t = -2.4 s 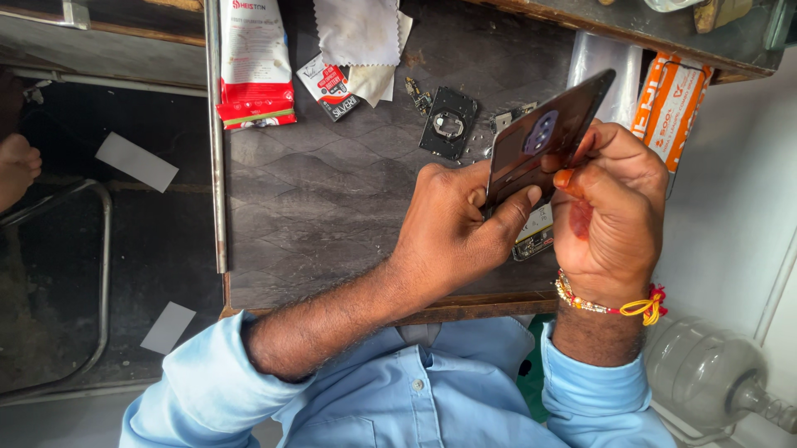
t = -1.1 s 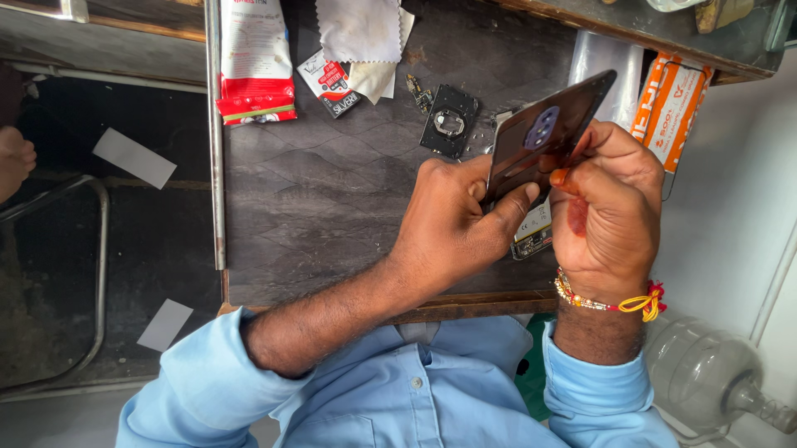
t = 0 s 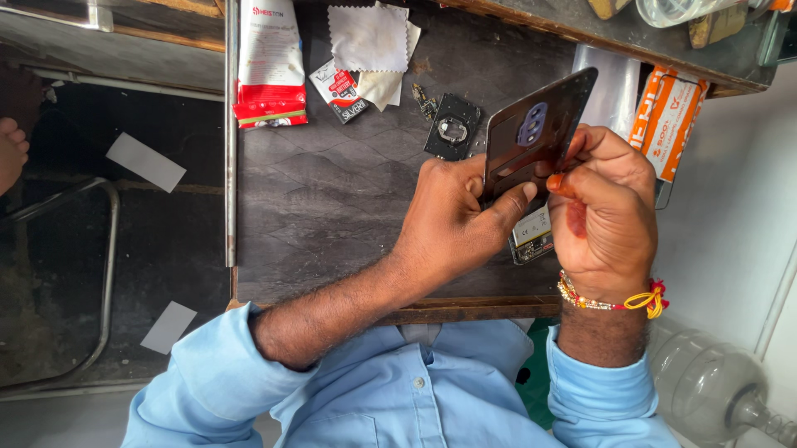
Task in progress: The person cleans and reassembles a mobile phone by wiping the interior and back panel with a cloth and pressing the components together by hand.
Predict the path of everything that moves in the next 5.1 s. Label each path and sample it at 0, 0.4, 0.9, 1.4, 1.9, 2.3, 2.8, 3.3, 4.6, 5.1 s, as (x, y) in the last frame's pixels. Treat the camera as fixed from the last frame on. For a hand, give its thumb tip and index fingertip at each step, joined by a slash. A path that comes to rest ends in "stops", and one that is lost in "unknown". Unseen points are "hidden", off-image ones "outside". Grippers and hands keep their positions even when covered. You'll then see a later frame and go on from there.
black phone back panel: (536, 142) (536, 145) (512, 135) (502, 136) (486, 131) (491, 134) (496, 151) stops
left hand: (530, 190)/(532, 182) (528, 192)/(534, 179) (526, 183)/(526, 183) (525, 177)/(529, 169) (512, 168)/(515, 159) (520, 171)/(520, 159) (523, 186)/(523, 177) (516, 186)/(515, 178) (510, 180)/(512, 167) (509, 185)/(514, 172)
right hand: (563, 176)/(567, 145) (564, 184)/(568, 148) (549, 179)/(563, 170) (546, 171)/(559, 169) (667, 187)/(645, 175) outside/(796, 287) (542, 194)/(569, 173) (564, 170)/(578, 177) (543, 176)/(562, 167) (551, 161)/(563, 162)

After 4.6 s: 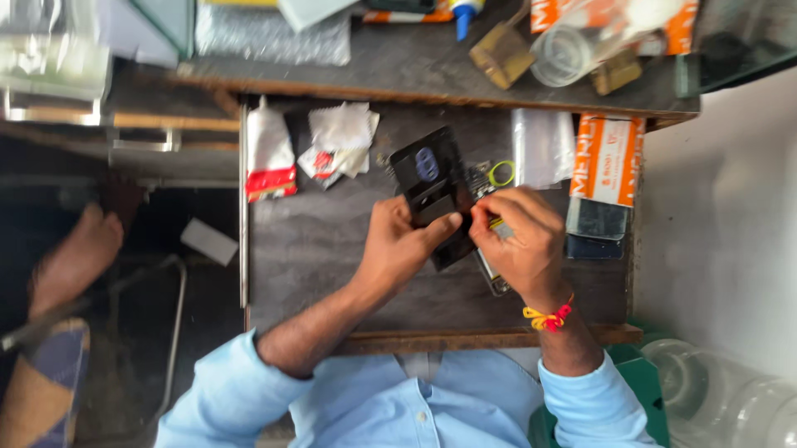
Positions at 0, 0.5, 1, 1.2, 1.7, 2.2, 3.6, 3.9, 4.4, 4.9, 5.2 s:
right hand: (475, 212)/(484, 204) (481, 201)/(491, 202) (476, 203)/(483, 197) (475, 202)/(483, 199) (694, 242)/(669, 245) (740, 274)/(733, 279) (478, 211)/(485, 202) (497, 205)/(495, 203) (480, 205)/(487, 197) (485, 209)/(489, 201) (480, 203)/(488, 196)

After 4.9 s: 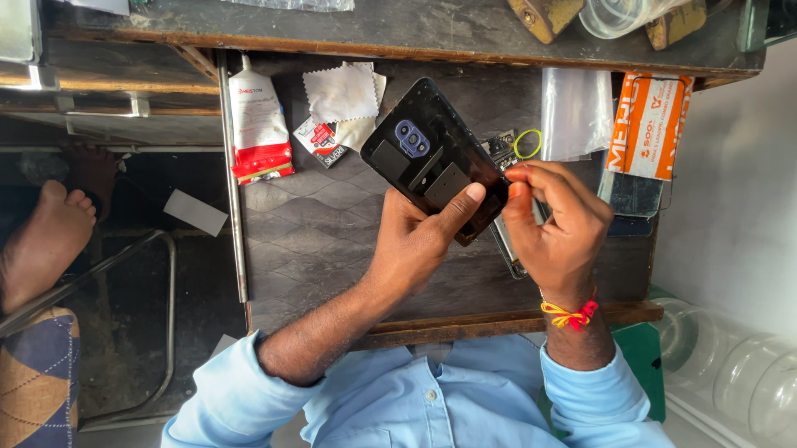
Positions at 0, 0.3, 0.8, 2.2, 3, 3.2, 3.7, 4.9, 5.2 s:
black phone back panel: (436, 161) (431, 160) (419, 151) (434, 161) (434, 157) (435, 156) (444, 163) stops
left hand: (480, 192)/(485, 186) (479, 190)/(485, 192) (464, 178)/(475, 174) (479, 193)/(478, 195) (480, 192)/(477, 203) (479, 193)/(478, 205) (484, 202)/(486, 208) stops
right hand: (511, 181)/(516, 170) (506, 174)/(517, 166) (693, 242)/(671, 229) (524, 195)/(532, 188) (521, 197)/(534, 191) (522, 193)/(533, 192) (523, 219)/(528, 201) (526, 211)/(537, 205) (518, 214)/(539, 198)

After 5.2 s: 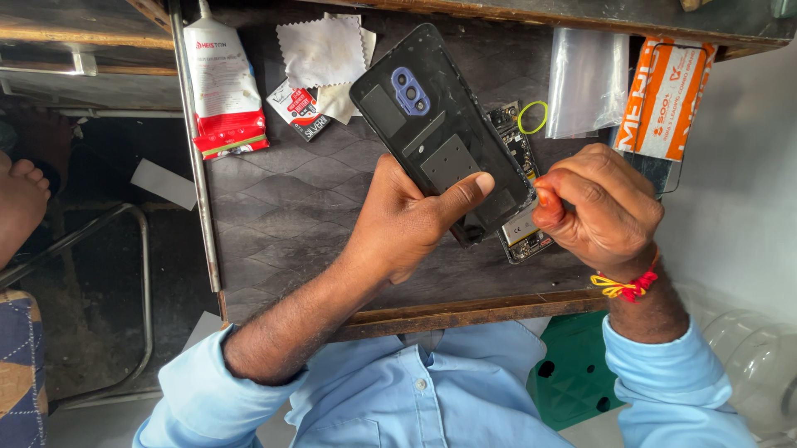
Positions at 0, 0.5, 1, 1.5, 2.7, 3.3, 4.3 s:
black phone back panel: (441, 134) (439, 136) (447, 144) (446, 213) (461, 156) (455, 169) (457, 168)
left hand: (489, 181)/(486, 186) (487, 177)/(486, 182) (494, 193)/(501, 165) (494, 252)/(483, 227) (504, 210)/(511, 172) (508, 213)/(524, 172) (505, 211)/(512, 189)
right hand: (525, 194)/(548, 175) (539, 179)/(555, 175) (559, 221)/(584, 193) (555, 268)/(575, 254) (560, 238)/(590, 198) (509, 242)/(593, 209) (508, 236)/(590, 209)

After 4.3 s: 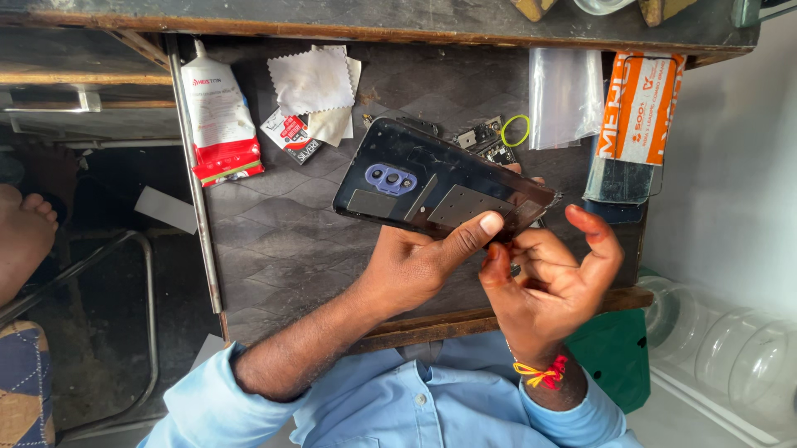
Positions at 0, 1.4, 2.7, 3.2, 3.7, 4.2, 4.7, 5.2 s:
black phone back panel: (443, 185) (437, 179) (440, 175) (440, 178) (432, 165) (439, 167) (438, 174) (438, 177)
left hand: (490, 224)/(496, 203) (485, 218)/(489, 205) (487, 218)/(492, 201) (487, 219)/(491, 206) (479, 210)/(482, 197) (482, 213)/(484, 183) (485, 216)/(489, 190) (490, 219)/(492, 198)
right hand: (496, 248)/(571, 219) (498, 245)/(560, 212) (497, 242)/(560, 216) (497, 243)/(560, 213) (604, 231)/(677, 233) outside (569, 216)/(620, 192) (538, 211)/(642, 197)

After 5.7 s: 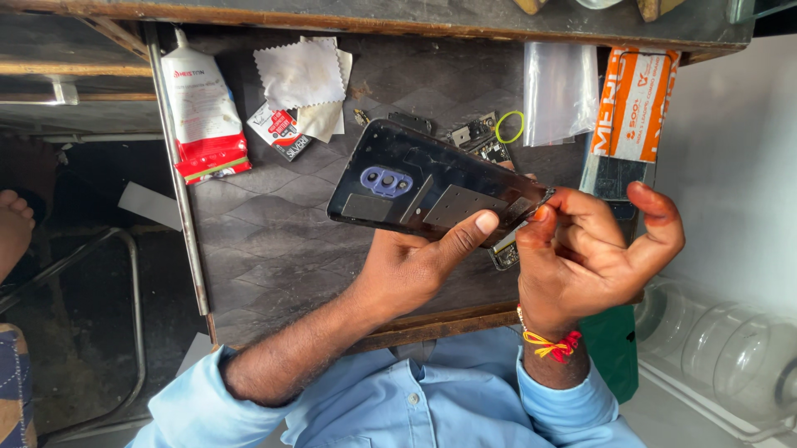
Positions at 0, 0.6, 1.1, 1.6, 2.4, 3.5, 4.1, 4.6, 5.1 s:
black phone back panel: (436, 184) (437, 192) (431, 183) (427, 170) (439, 187) (463, 232) (509, 309) (486, 288) (485, 282)
white cleaning cloth with zigzag edges: (299, 73) (299, 73) (299, 73) (299, 73) (299, 73) (299, 73) (299, 73) (277, 22) (286, 25)
left hand: (489, 221)/(493, 203) (488, 225)/(496, 197) (484, 217)/(491, 189) (475, 210)/(477, 181) (480, 232)/(486, 197) (420, 164)/(512, 217) (500, 234)/(541, 312) (446, 201)/(518, 294) (447, 191)/(521, 280)
right hand: (538, 207)/(635, 200) (541, 211)/(627, 198) (551, 214)/(627, 215) unknown

